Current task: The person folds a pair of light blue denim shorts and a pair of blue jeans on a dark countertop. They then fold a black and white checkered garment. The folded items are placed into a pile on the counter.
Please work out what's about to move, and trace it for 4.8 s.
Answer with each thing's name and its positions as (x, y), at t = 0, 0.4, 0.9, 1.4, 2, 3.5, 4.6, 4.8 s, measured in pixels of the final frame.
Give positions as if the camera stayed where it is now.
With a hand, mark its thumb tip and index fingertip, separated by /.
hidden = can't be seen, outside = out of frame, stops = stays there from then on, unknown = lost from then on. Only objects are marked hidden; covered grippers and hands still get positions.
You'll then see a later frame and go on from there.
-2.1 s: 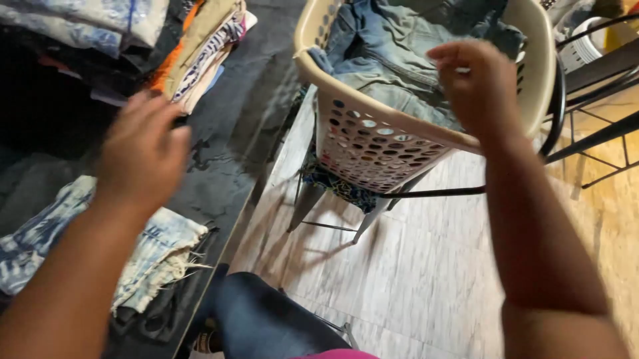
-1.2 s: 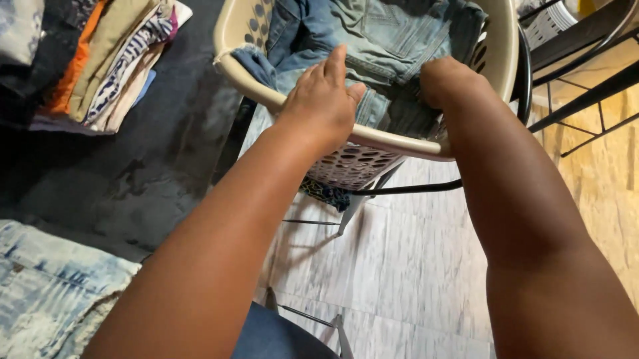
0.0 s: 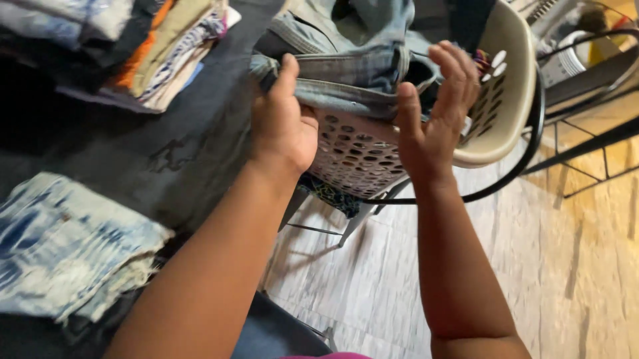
light blue denim shorts: (344, 55) (189, 130) outside outside outside outside outside outside
left hand: (290, 55)/(284, 51) outside/(12, 12) outside outside outside outside outside outside
right hand: (410, 85)/(429, 54) (408, 91)/(429, 58) outside/(22, 315) outside outside outside outside/(106, 349) outside

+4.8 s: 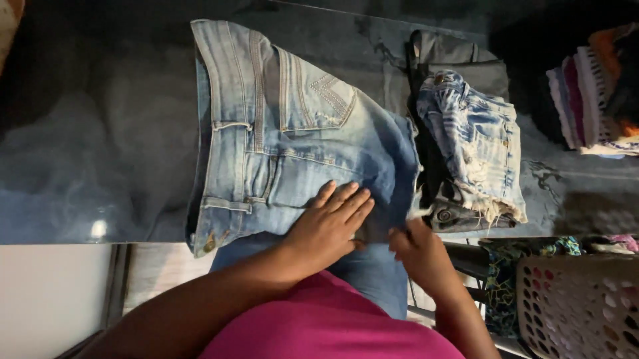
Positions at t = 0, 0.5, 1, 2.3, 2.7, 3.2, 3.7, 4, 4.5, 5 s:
light blue denim shorts: (300, 140) (294, 164) (325, 135) (332, 151) (338, 151) (336, 144) (330, 147) (334, 143) (326, 147) (322, 145)
left hand: (364, 248)/(373, 199) (315, 251)/(348, 233) (280, 189)/(321, 184) (283, 124)/(285, 90) (303, 135)/(297, 133) (278, 133)/(267, 126) (253, 81)/(255, 82) (276, 65)/(265, 55) (292, 85)/(298, 59) (279, 202)/(280, 204)
right hand: (389, 231)/(391, 243) (425, 188)/(425, 167) (399, 211)/(403, 186) (395, 176)/(417, 142) (398, 159)/(388, 151) (410, 144)/(406, 129) (413, 92)/(411, 93) (414, 101)/(427, 86) (360, 110)/(359, 88) (351, 227)/(345, 198)

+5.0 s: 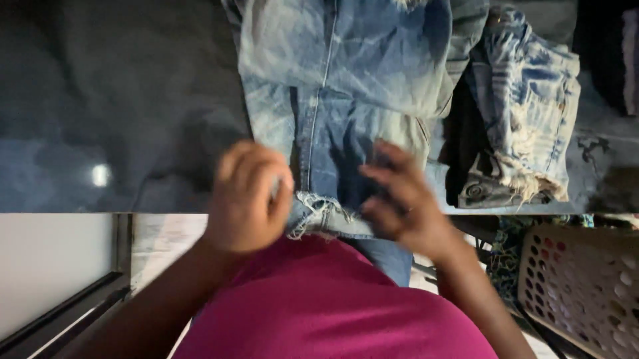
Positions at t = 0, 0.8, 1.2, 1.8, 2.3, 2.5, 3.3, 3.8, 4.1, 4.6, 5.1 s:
light blue denim shorts: (339, 105) (341, 115) (346, 109) (347, 117) (347, 117) (342, 111) (345, 115) (350, 112) (348, 107) (351, 107) (356, 104)
left hand: (283, 178)/(285, 180) (254, 169)/(262, 179) (331, 197)/(324, 178) (262, 224)/(287, 209) (318, 134)/(337, 118) (328, 158)/(327, 124) (325, 170)/(329, 140) (275, 115)/(278, 112) outside (283, 20)/(275, 16) (268, 27)/outside
right hand: (367, 206)/(363, 171) (423, 191)/(426, 160) (386, 197)/(401, 157) (410, 208)/(391, 206) (387, 144)/(363, 138) (337, 147)/(321, 143) (375, 172)/(368, 154) (433, 146)/(434, 148) (423, 69)/(437, 47) (463, 71)/(467, 66) (466, 53)/(465, 64)

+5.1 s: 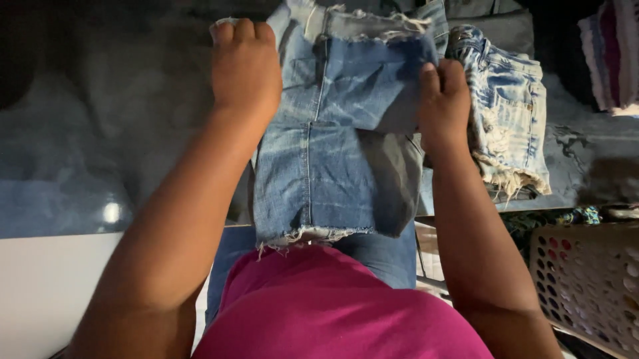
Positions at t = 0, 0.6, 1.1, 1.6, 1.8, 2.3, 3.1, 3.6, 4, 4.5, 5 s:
light blue denim shorts: (339, 120) (337, 120) (340, 124) (336, 138) (337, 136) (332, 141) (329, 136) (332, 125) (332, 126) (332, 126) (336, 82)
left hand: (259, 61)/(259, 35) (262, 19)/(246, 35) (276, 40)/(256, 14) (271, 107)/(292, 83) (270, 113)/(265, 94) (265, 148)/(244, 135) (253, 111)/(233, 106) (246, 41)/outside (239, 25)/(234, 18) (256, 229)/(305, 192) (264, 105)/(263, 115)
right hand: (430, 67)/(431, 77) (426, 49)/(431, 58) (423, 59)/(437, 49) (404, 121)/(394, 97) (403, 127)/(406, 103) (404, 141)/(397, 110) (440, 113)/(441, 115) (420, 42)/(421, 31) (416, 41)/(416, 37) (411, 198)/(379, 181) (453, 145)/(442, 141)

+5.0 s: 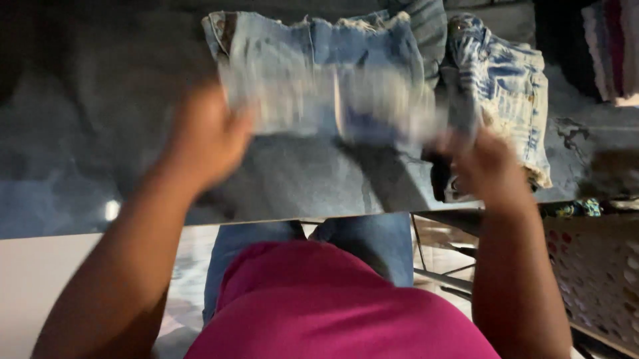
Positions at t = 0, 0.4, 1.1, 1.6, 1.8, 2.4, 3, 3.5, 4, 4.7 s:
light blue denim shorts: (329, 80) (328, 74) (320, 113) (319, 114) (322, 117) (325, 120) (507, 114) (537, 95) (525, 92) (545, 85)
left hand: (256, 105)/(255, 114) (249, 25)/(240, 23) (238, 70)/(225, 59) (309, 105)/(300, 83) (297, 99)/(293, 66) (266, 117)/(202, 94) unknown
right hand: (450, 143)/(439, 139) (410, 43)/(415, 62) (405, 91)/(408, 75) (312, 118)/(308, 85) (347, 100)/(349, 71) (383, 143)/(439, 98) (548, 180)/(604, 150) (532, 140)/(557, 131) (537, 141)/(562, 132) (551, 137)/(599, 124)

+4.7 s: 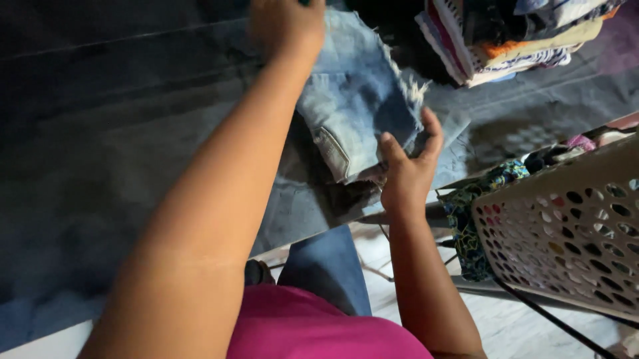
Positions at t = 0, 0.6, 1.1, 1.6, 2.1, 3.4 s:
light blue denim shorts: (354, 100) (363, 97) (386, 71) (360, 85) hidden (379, 77)
right hand: (387, 139)/(422, 116) (386, 144)/(415, 126) (413, 132)/(455, 109) (394, 137)/(423, 121) (425, 128)/(443, 99) (332, 142)/(341, 110)

